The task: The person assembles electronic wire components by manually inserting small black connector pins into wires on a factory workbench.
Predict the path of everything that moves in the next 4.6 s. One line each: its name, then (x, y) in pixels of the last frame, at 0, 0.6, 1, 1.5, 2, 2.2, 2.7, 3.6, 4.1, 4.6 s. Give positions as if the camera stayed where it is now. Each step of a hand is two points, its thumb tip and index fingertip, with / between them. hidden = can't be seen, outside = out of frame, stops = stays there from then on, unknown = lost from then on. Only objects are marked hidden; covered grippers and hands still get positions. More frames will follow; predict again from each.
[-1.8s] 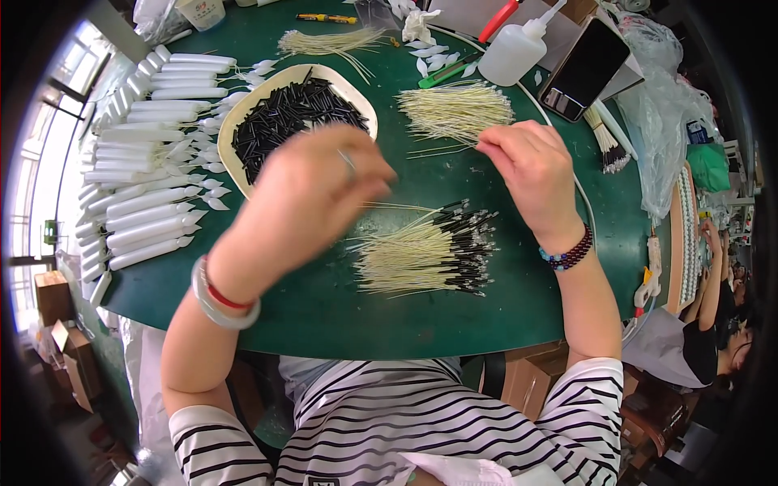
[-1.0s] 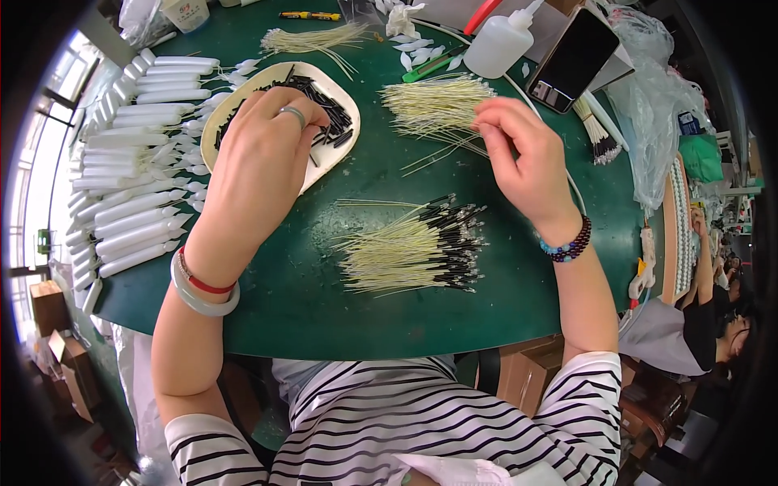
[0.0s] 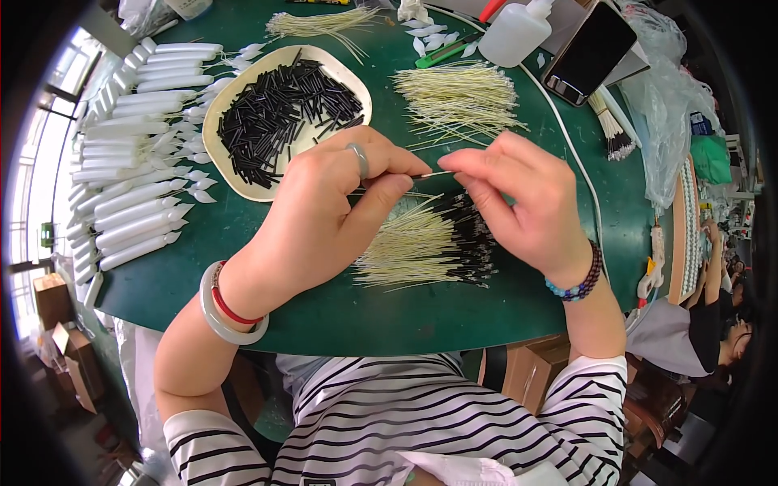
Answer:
thin cream wire: (442, 173) (432, 199) (425, 200) hidden hidden hidden hidden hidden hidden hidden
small black tube: (415, 177) (442, 197) (456, 192) hidden hidden hidden hidden hidden hidden hidden
thin cream wire: hidden hidden hidden (443, 133) (458, 170) (454, 171) (447, 181) (428, 181) (421, 204) (423, 197)
small black tube: hidden hidden hidden (322, 149) (417, 172) (418, 178) (418, 184) (411, 181) (445, 194) hidden
left hand: (394, 185)/(414, 174) (408, 197)/(421, 177) (382, 208)/(395, 201) (304, 143)/(314, 135) (388, 177)/(410, 167) (391, 185)/(417, 176) (392, 192)/(421, 180) (394, 186)/(417, 159) (390, 189)/(406, 168) (391, 194)/(399, 191)
right hand: (461, 183)/(455, 164) (430, 214)/(439, 194) (485, 199)/(487, 194) (473, 131)/(475, 123) (481, 170)/(468, 160) (472, 173)/(457, 166) (481, 185)/(465, 169) (442, 202)/(442, 167) (454, 202)/(463, 191) (436, 210)/(451, 199)

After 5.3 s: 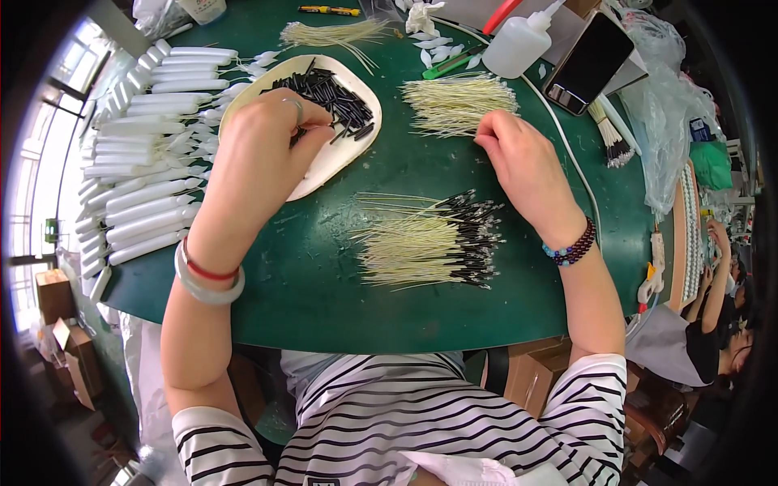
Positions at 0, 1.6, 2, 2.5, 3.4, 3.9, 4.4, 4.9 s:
thin cream wire: hidden (455, 183) (450, 189) (452, 190) (430, 208) (431, 203) (432, 191) (429, 204)
small black tube: (333, 124) (427, 186) (428, 189) (430, 192) (437, 200) (444, 203) (453, 200) (460, 197)
left hand: (330, 136)/(327, 124) (401, 191)/(427, 186) (401, 193)/(427, 188) (404, 196)/(431, 190) (409, 194)/(444, 170) (418, 197)/(438, 169) (402, 193)/(408, 185) (398, 206)/(406, 200)
right hand: (480, 141)/(484, 131) (468, 192)/(457, 180) (465, 197)/(457, 183) (467, 197)/(458, 187) (443, 218)/(443, 195) (447, 213)/(452, 194) (448, 201)/(458, 188) (490, 150)/(500, 143)

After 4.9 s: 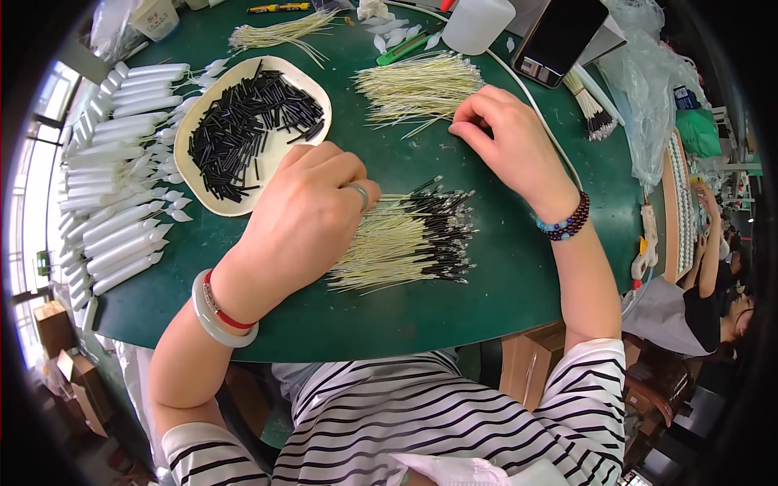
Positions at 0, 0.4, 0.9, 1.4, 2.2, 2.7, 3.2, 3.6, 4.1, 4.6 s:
thin cream wire: hidden hidden hidden hidden hidden hidden (434, 119) (427, 112) (418, 139) (405, 175)
small black tube: hidden hidden hidden (295, 128) (322, 154) (341, 173) (348, 170) (353, 168) (366, 174) (381, 181)
left hand: (359, 204)/(366, 197) (300, 161)/(307, 148) (294, 141)/(290, 132) (291, 137)/(293, 126) (320, 165)/(324, 155) (328, 174)/(330, 166) (328, 176)/(332, 166) (334, 167)/(338, 157) (382, 211)/(390, 204) (356, 192)/(377, 179)
right hand: (454, 133)/(465, 124) (435, 122)/(438, 109) (450, 110)/(448, 91) (472, 112)/(473, 105) (484, 103)/(489, 98) (479, 138)/(484, 127) (476, 123)/(475, 104) (475, 118)/(468, 104) (418, 190)/(409, 170) (429, 173)/(415, 168)

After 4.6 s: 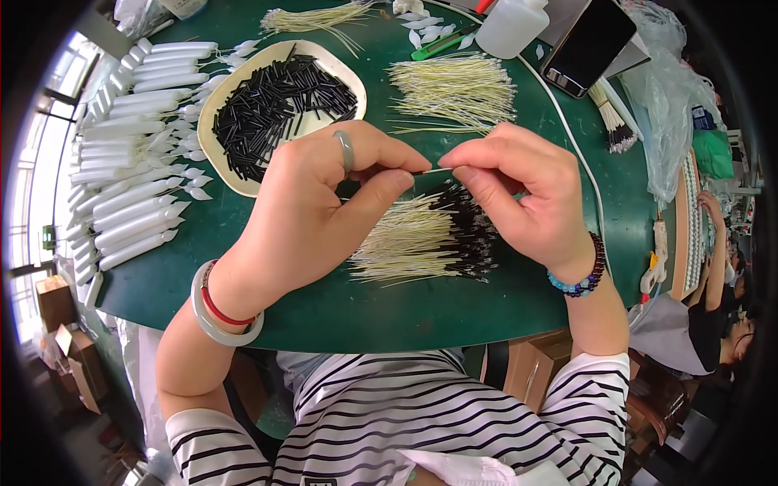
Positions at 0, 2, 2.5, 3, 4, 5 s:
thin cream wire: hidden (436, 132) (434, 118) (437, 118) (438, 167) (433, 180)
small black tube: hidden hidden hidden hidden (408, 174) (392, 182)
left hand: (390, 182)/(413, 172) (338, 148)/(333, 134) (329, 128)/(329, 116) (305, 101)/(303, 98) (380, 177)/(398, 173) (392, 179)/(414, 163)
right hand: (464, 171)/(452, 164) (482, 135)/(494, 131) (488, 125)/(492, 118) (499, 129)/(506, 121) (467, 173)/(464, 163) (437, 198)/(440, 175)

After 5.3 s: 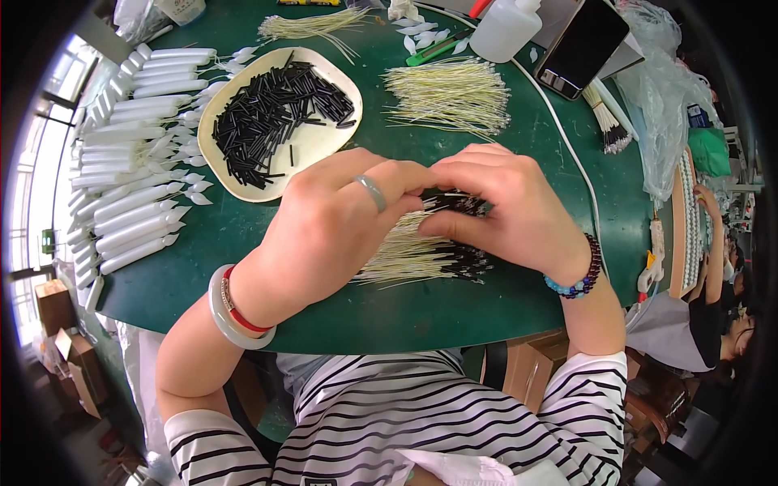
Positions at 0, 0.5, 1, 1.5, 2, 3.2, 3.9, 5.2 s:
thin cream wire: hidden hidden hidden hidden (447, 117) (456, 124) (434, 174) (432, 176)
small black tube: hidden hidden hidden hidden (349, 119) (430, 172) (407, 175) (404, 179)
left hand: (403, 198)/(417, 183) (387, 195)/(395, 190) (388, 198)/(391, 190) (310, 142)/(306, 127) (333, 122)/(334, 112) (399, 169)/(411, 158) (381, 179)/(399, 169) (389, 184)/(408, 166)
right hand: (428, 212)/(432, 192) (433, 205)/(443, 194) (470, 157)/(483, 131) (485, 130)/(494, 125) (500, 132)/(494, 118) (514, 126)/(518, 117) (467, 175)/(457, 170) (440, 201)/(445, 172)

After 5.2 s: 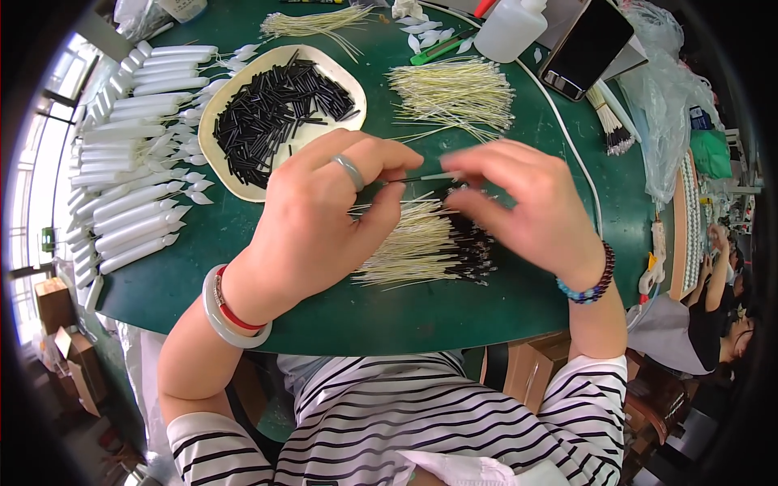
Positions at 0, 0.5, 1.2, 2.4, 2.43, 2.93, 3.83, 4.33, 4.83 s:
thin cream wire: (435, 176) (427, 161) (415, 188) hidden hidden hidden hidden hidden hidden
small black tube: (407, 180) (463, 161) (445, 190) hidden hidden hidden hidden hidden hidden
thin cream wire: hidden hidden (424, 133) (431, 137) (435, 138) (433, 167) (432, 184) (432, 185) (420, 188)
left hand: (392, 185)/(412, 166) (384, 170)/(393, 153) (380, 192)/(383, 183) (343, 131)/(345, 125) (365, 153)/(369, 146) (398, 206)/(403, 201) (385, 196)/(415, 184) (382, 195)/(413, 181) (386, 193)/(408, 173)
right hand: (443, 202)/(449, 172) (463, 170)/(475, 164) (470, 146)/(485, 119) (487, 139)/(492, 132) (487, 141)/(492, 135) (456, 182)/(457, 170) (459, 188)/(452, 177) (455, 187)/(452, 181) (432, 203)/(434, 177)

